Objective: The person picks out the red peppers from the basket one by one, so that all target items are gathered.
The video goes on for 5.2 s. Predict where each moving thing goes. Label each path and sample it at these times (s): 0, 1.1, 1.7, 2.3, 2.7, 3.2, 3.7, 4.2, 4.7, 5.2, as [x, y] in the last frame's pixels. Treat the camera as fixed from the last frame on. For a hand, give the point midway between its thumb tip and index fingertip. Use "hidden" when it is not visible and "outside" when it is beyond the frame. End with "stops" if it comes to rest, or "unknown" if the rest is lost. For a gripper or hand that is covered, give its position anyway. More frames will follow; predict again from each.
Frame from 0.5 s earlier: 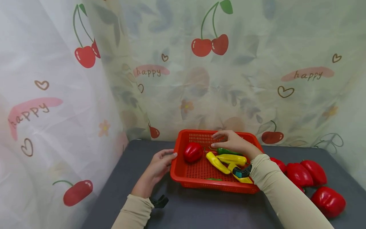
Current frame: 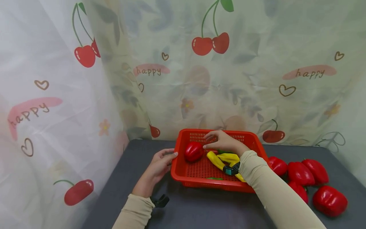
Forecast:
red bell pepper: [194, 152] [193, 151] [193, 153] [193, 153] [193, 153] [196, 151] [198, 147] [201, 144] [205, 145] [214, 147]
right hand: [203, 141] [195, 145] [193, 148] [192, 149] [193, 149] [196, 146] [198, 143] [201, 141] [204, 141] [214, 143]

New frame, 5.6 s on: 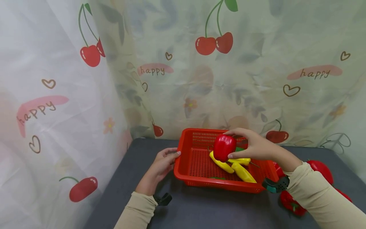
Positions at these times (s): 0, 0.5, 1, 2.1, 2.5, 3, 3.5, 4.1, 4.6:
red bell pepper: [224, 148] [237, 151] [255, 154] [295, 161] [296, 166] [293, 169] [290, 172] stops
right hand: [225, 145] [237, 148] [256, 151] [295, 156] [295, 162] [289, 165] stops

